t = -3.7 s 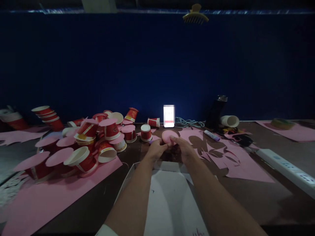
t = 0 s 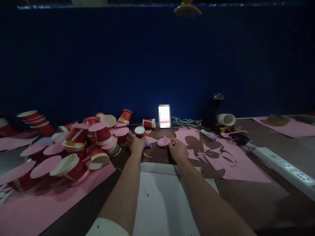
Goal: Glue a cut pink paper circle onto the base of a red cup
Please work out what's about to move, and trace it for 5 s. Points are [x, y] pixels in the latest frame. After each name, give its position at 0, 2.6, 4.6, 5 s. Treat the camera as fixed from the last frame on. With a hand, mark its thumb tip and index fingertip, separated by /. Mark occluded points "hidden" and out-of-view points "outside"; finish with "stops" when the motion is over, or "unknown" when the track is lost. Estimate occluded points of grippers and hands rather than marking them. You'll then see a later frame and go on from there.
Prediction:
red paper cup with white base: [140, 134] hidden [160, 148] [159, 151]
glue stick with purple end: [208, 135] [181, 130] [174, 132] [167, 133]
right hand: [170, 142]/[170, 138] [185, 125]/[180, 126] [176, 128]/[174, 132] [170, 130]/[170, 128]

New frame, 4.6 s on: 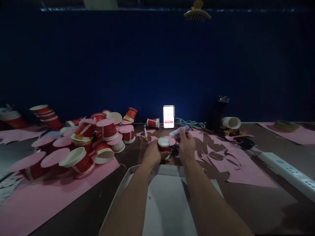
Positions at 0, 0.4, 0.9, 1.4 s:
glue stick with purple end: [180, 131] [174, 130] [167, 132] [168, 134]
left hand: [171, 153]/[163, 141] [171, 140]/[158, 125] [165, 136]/[162, 131] [167, 138]/[164, 132]
right hand: [182, 127]/[179, 132] [177, 128]/[176, 127] [178, 128]/[172, 126] [180, 128]/[176, 132]

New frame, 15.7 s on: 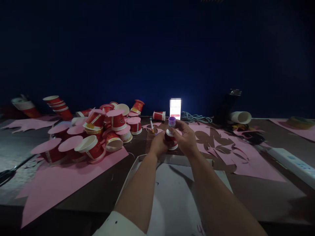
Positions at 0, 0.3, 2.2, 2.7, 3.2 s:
glue stick with purple end: [171, 125] [176, 123] [187, 121] [186, 124] [183, 124]
right hand: [171, 127]/[172, 121] [175, 125]/[176, 119] [187, 120]/[190, 117] [185, 122]/[187, 118] [182, 123]/[184, 119]

